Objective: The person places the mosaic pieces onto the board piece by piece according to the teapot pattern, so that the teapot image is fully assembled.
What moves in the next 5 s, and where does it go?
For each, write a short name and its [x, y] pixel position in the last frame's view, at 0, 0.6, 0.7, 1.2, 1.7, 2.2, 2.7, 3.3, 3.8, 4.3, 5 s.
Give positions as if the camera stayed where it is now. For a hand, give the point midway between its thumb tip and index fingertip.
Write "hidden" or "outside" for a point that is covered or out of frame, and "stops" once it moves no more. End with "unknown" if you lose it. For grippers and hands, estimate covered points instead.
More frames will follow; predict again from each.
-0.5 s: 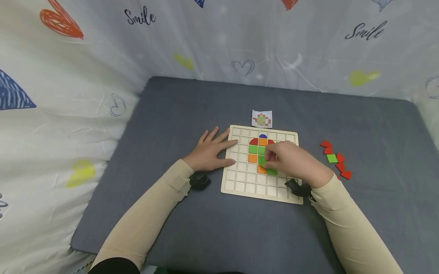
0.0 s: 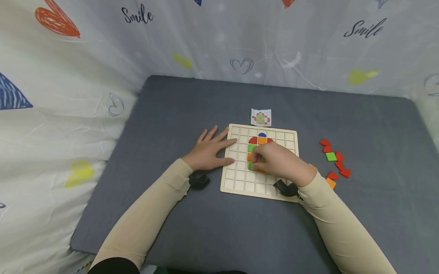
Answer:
orange square tile: [313, 167] [313, 167] [313, 167] [313, 167] [313, 167] [313, 167] [313, 167] [313, 167] [310, 168] [300, 165] [278, 170]
right hand: [252, 168] [250, 168] [249, 167] [248, 167] [252, 165] [274, 154] [296, 155] [308, 162] [306, 170] [298, 169] [278, 173]

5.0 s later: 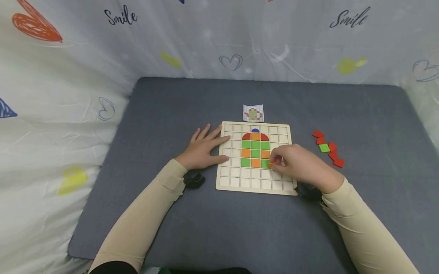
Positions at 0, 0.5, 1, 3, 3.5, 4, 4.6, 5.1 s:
orange square tile: [272, 164] [266, 174] stops
green square tile: [324, 148] [324, 148] [324, 148] [323, 147] [323, 146] [314, 151] [287, 154] [265, 162]
right hand: [272, 167] [266, 174] [266, 174] [322, 149] [324, 148] [313, 153] [287, 153] [267, 162]

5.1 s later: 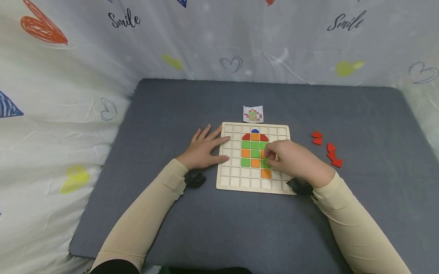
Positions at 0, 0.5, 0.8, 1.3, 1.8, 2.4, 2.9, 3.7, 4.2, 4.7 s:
green square tile: [265, 162] [255, 171] stops
orange square tile: [323, 174] [323, 174] [323, 174] [323, 174] hidden hidden hidden [315, 172] [302, 167] [288, 159]
right hand: [266, 162] [255, 171] [253, 172] [254, 172] [263, 169] [287, 164] [308, 171] [311, 172] [298, 169] [287, 162]

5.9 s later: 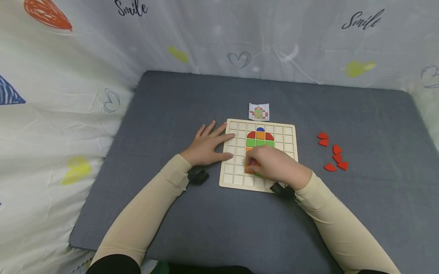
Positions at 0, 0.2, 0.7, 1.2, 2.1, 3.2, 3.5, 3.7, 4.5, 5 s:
red quarter-circle tile: [323, 135] [323, 135] [323, 135] [323, 135] [325, 134] [306, 134] [294, 137] [290, 138] [279, 146] [279, 146]
right hand: [248, 169] [248, 170] [249, 170] [277, 148] [319, 135] [301, 132] [292, 134] [288, 135] [278, 144] [278, 145]

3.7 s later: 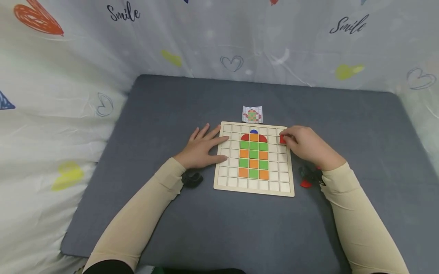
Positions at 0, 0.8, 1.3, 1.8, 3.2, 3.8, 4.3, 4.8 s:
red quarter-circle tile: [283, 140] [272, 147] stops
red quarter-circle tile: [316, 143] [316, 143] [316, 143] [316, 143] [315, 143] [310, 148] [293, 152] [282, 156]
right hand: [281, 137] [271, 145] [271, 147] [273, 147] [313, 143] [307, 148] [292, 153] [281, 157]

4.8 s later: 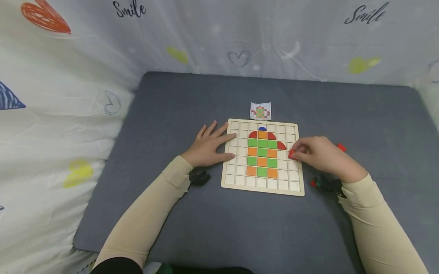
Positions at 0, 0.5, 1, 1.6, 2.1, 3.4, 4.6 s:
red quarter-circle tile: [313, 183] [313, 183] [313, 183] [313, 183] [317, 183] [295, 167] [292, 166]
right hand: [291, 156] [288, 156] [290, 157] [308, 170] [313, 186] [291, 171] [292, 167]

